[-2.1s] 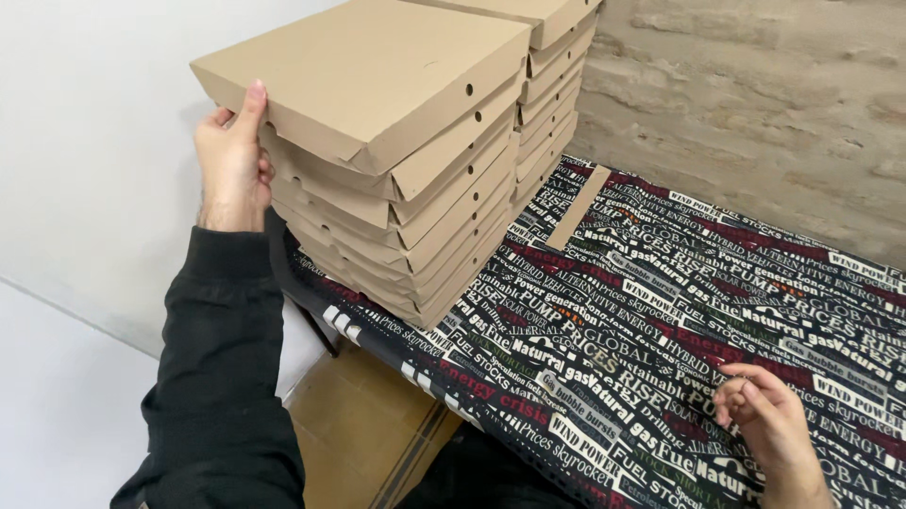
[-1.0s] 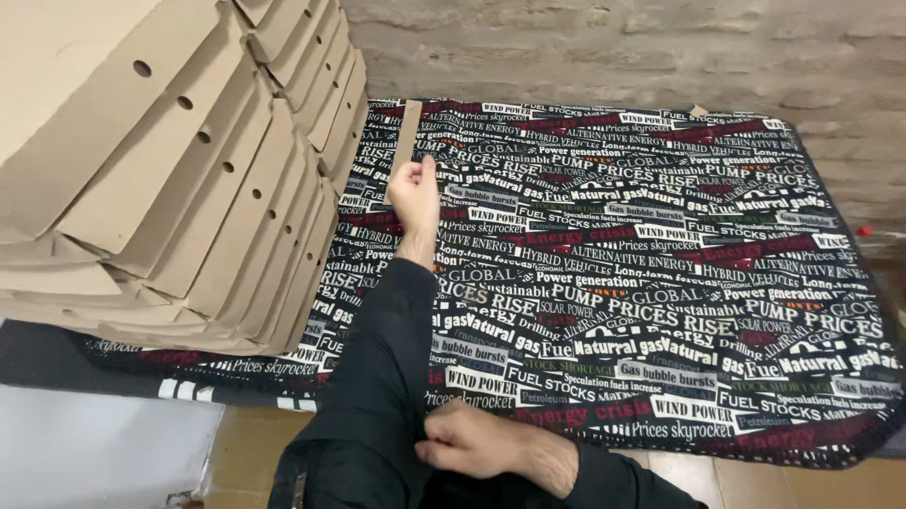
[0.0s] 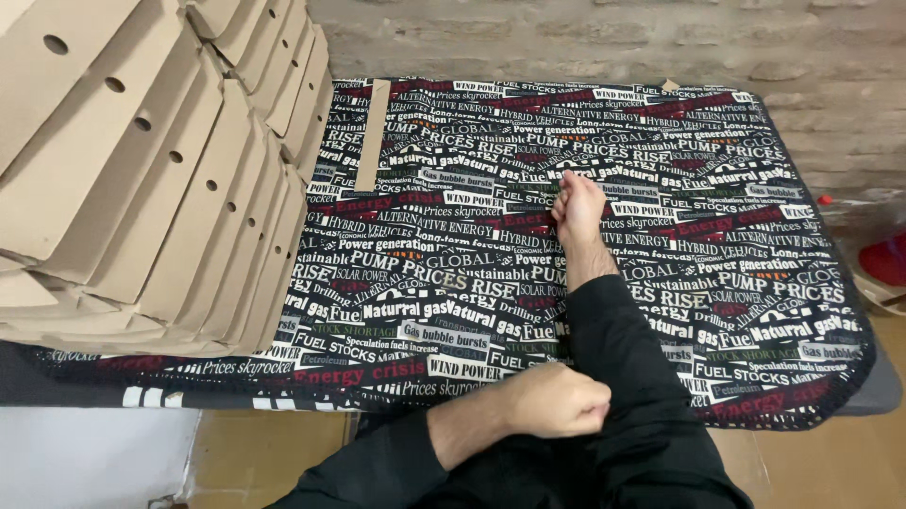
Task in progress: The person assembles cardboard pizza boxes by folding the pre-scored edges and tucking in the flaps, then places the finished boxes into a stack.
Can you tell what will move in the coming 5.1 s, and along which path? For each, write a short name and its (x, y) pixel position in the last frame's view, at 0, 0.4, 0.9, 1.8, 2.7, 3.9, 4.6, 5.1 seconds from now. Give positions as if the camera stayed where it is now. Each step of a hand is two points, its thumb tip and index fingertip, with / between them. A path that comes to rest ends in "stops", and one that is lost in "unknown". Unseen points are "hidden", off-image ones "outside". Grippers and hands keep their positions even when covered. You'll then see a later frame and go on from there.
brown cardboard pizza box lid: (25, 49) (25, 49) (25, 49) (25, 49) (25, 49) (25, 49) outside outside
left hand: (598, 410)/(582, 413) (599, 390)/(572, 396) (603, 441)/(581, 436) (494, 356)/(472, 272) (369, 293)/(427, 254) (468, 358)/(475, 325) outside outside
right hand: (565, 174)/(562, 182) (573, 169)/(568, 180) (494, 218)/(503, 233) (481, 349)/(491, 277) (618, 290)/(563, 258) (492, 333)/(496, 302) (502, 320)/(518, 325) (506, 321)/(521, 326)

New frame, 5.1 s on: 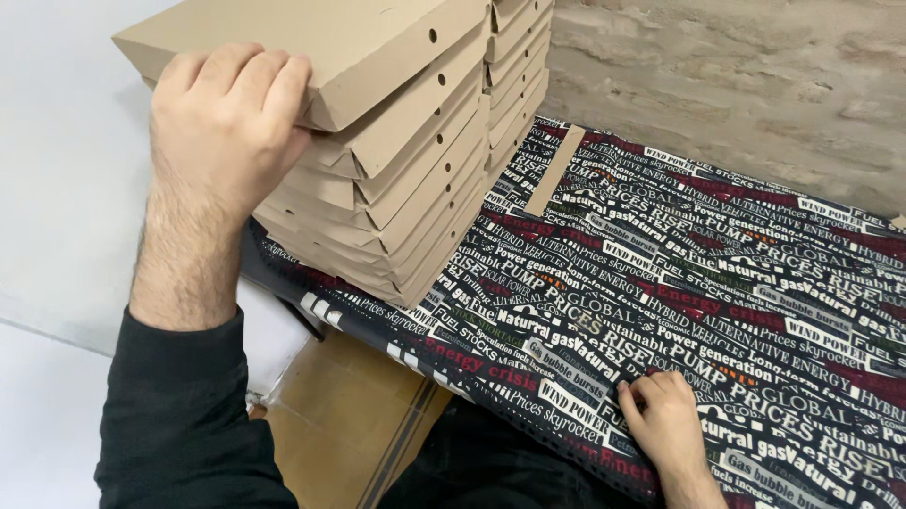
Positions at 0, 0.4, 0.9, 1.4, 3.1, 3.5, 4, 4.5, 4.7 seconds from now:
brown cardboard pizza box lid: (314, 35) (369, 79) (648, 240) (657, 306) hidden outside outside stops
brown cardboard pizza box base: hidden hidden hidden hidden (616, 313) (616, 314) (618, 311) (607, 292) (621, 288)
left hand: (267, 106)/(290, 71) (373, 155)/(384, 153) (706, 431)/(718, 415) (552, 262)/(543, 246) (522, 294)/(510, 282) (508, 307)/(504, 301) (519, 302)/(525, 281) (516, 272)/(515, 250) (525, 252)/(524, 239)
right hand: (620, 387)/(633, 400) (610, 394)/(620, 397) (790, 367)/(721, 329) (752, 382)/(746, 355) unknown

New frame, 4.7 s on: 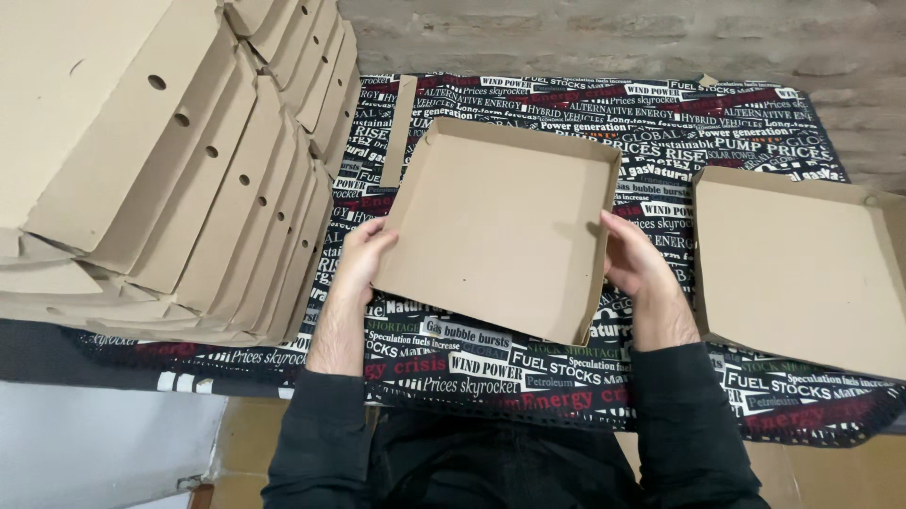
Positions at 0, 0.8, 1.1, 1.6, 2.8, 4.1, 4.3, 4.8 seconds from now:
brown cardboard pizza box base: (500, 230) (594, 140) (600, 134) (550, 144) (625, 124) (552, 151) (576, 189) (582, 134)
left hand: (395, 231)/(391, 216) (515, 271)/(507, 267) (516, 271)/(513, 269) (446, 221)/(436, 203) (531, 274)/(516, 254) (424, 221)/(428, 206) (420, 226)/(431, 218) (504, 263)/(494, 253)
right hand: (604, 212)/(592, 221) (605, 210)/(613, 209) (612, 207)/(617, 204) (605, 217)/(608, 205) (621, 214)/(623, 208) (706, 199)/(626, 173) (709, 198)/(639, 194) (626, 206)/(617, 196)

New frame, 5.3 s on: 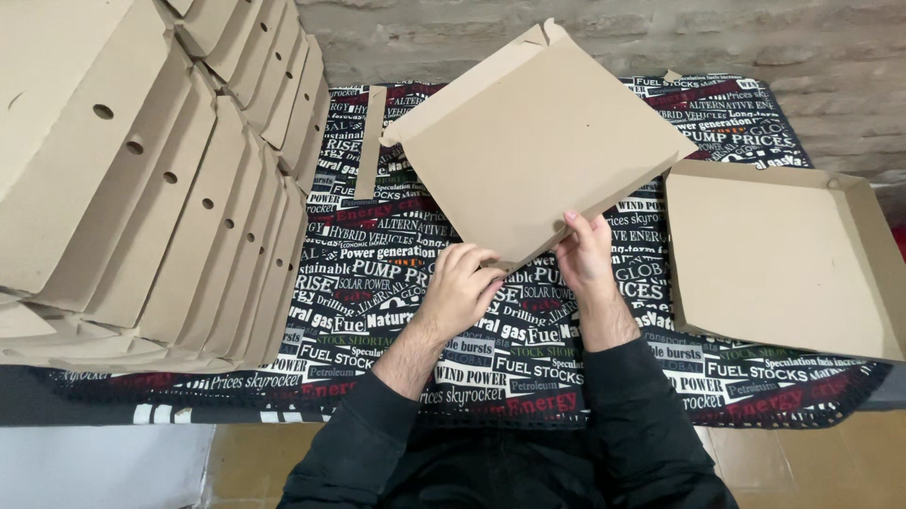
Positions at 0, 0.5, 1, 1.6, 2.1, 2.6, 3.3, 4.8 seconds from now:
brown cardboard pizza box lid: (780, 259) (780, 259) (780, 259) (780, 259) (780, 259) (771, 250) (593, 204) (566, 139)
brown cardboard pizza box base: (535, 147) (521, 168) (500, 199) (481, 149) (469, 152) stops
left hand: (501, 280)/(500, 275) (434, 232)/(413, 219) (424, 225)/(418, 221) (454, 216)/(472, 221) (506, 240)/(508, 254) (540, 288)/(540, 290) (521, 246)/(524, 237) (507, 253)/(503, 251)
right hand: (571, 213)/(574, 204) (608, 199)/(594, 190) (610, 190)/(600, 188) (574, 206)/(585, 192) (586, 249)/(604, 235) (665, 279)/(668, 281) (518, 306)/(526, 297) (591, 213)/(592, 204)

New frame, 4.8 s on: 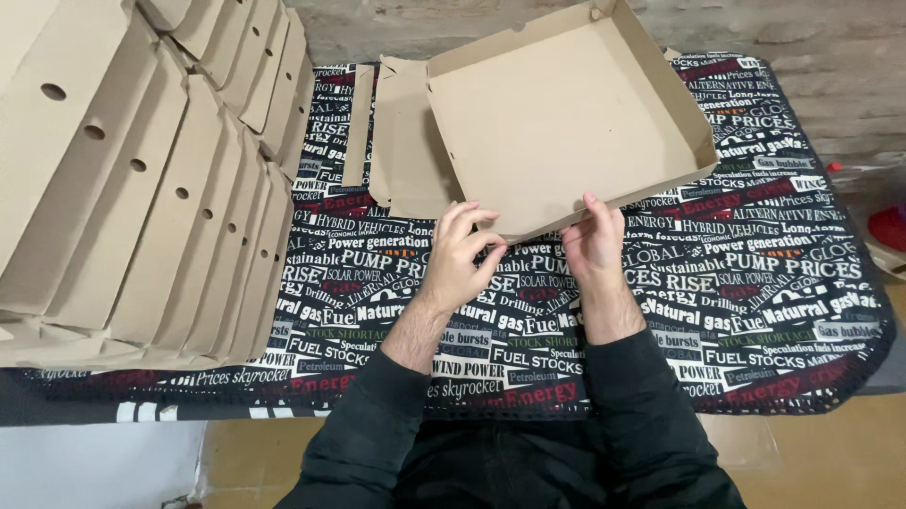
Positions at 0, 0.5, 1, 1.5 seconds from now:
brown cardboard pizza box lid: (566, 124) (525, 132) (524, 150) (524, 179)
left hand: (504, 244)/(500, 242) (438, 207)/(436, 190) (411, 212)/(420, 192) (368, 189)/(410, 186)
right hand: (588, 201)/(590, 192) (571, 209)/(572, 188) (726, 179)/(630, 142) (675, 179)/(618, 164)

